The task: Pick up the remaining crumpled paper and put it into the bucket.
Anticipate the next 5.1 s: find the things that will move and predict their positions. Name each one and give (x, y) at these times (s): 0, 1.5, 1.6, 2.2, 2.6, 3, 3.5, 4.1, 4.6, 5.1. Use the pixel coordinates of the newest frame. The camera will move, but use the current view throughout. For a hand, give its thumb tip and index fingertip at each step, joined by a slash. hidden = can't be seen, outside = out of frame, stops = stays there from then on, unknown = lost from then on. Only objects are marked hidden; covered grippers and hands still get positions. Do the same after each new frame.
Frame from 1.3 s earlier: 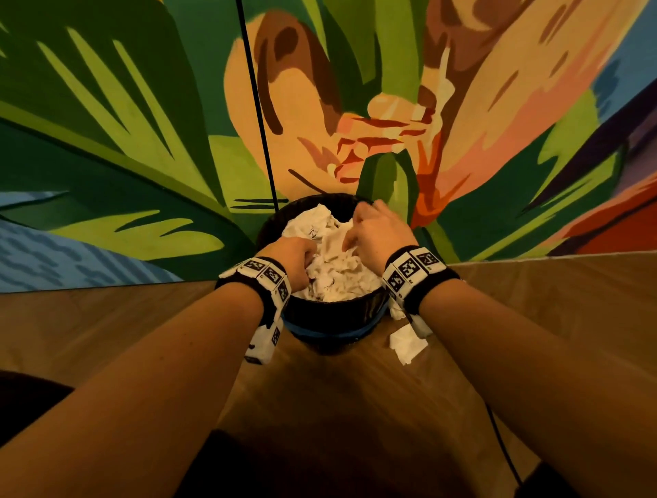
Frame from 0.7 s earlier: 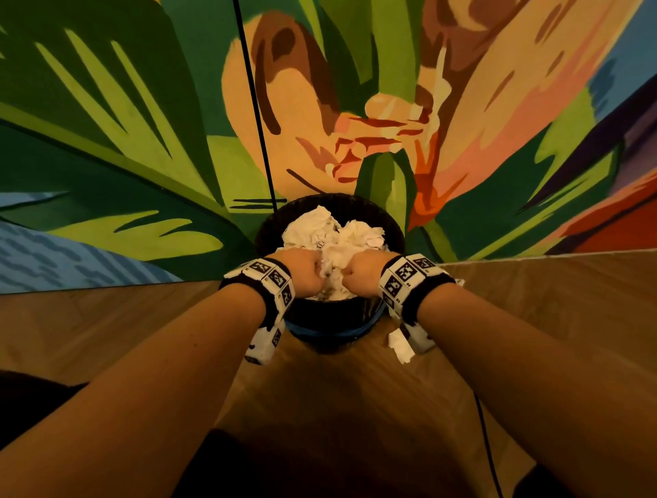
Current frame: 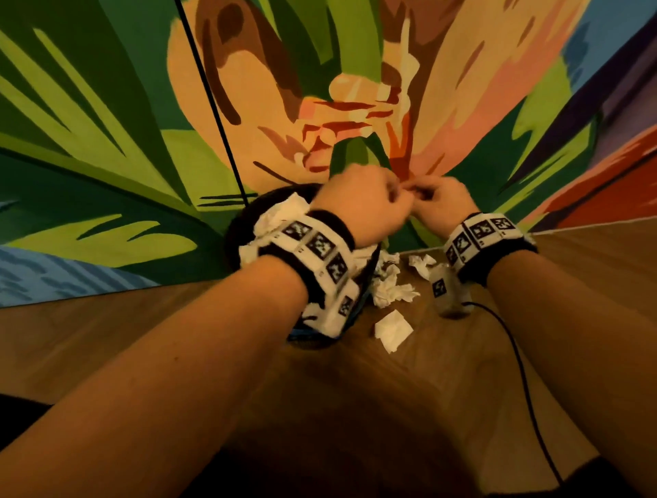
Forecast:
folded white paper scrap: (393, 331) (402, 300) (404, 300) (395, 309) (387, 312) (389, 309) hidden hidden hidden hidden
twisted white crumpled paper: (422, 266) (422, 266) (422, 266) (423, 271) (432, 302) hidden hidden hidden hidden hidden
crumpled white paper wad: (387, 264) (387, 264) (387, 264) (387, 264) (387, 264) (385, 261) (407, 262) (400, 269) (398, 296) (455, 317)
crumpled white paper strip: hidden (369, 280) (369, 280) (369, 280) (369, 280) (365, 283) (383, 282) (400, 296) (385, 306) (411, 371)
left hand: (407, 190)/(387, 210) (409, 301)/(400, 286) (411, 303)/(404, 278) (395, 312)/(398, 311) (386, 305)/(362, 284) (385, 312)/(384, 299) (386, 315)/(389, 301) (395, 311)/(396, 307) (387, 327)/(390, 323) (392, 363)/(390, 359)
right hand: (402, 198)/(394, 193) (437, 274)/(437, 276) (441, 275)/(442, 267) (430, 298)/(416, 275) (426, 300)/(428, 309) (387, 281)/(378, 261) (393, 290)/(390, 284) (411, 303)/(399, 277) (398, 302)/(400, 295) (448, 331)/(443, 325)

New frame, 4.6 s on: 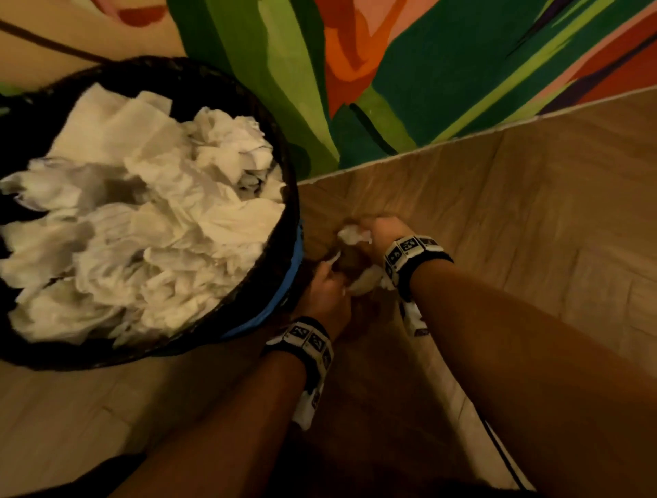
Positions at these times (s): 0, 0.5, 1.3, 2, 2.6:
crumpled white paper wad: (354, 235) (431, 273) (295, 75) hidden hidden
crumpled white paper strip: (335, 259) (370, 349) outside hidden hidden
left hand: (340, 282)/(345, 272) (347, 334)/(346, 322) unknown
right hand: (356, 242)/(359, 228) (421, 287)/(414, 282) outside (169, 196)/(178, 164) (214, 207)/(238, 186)

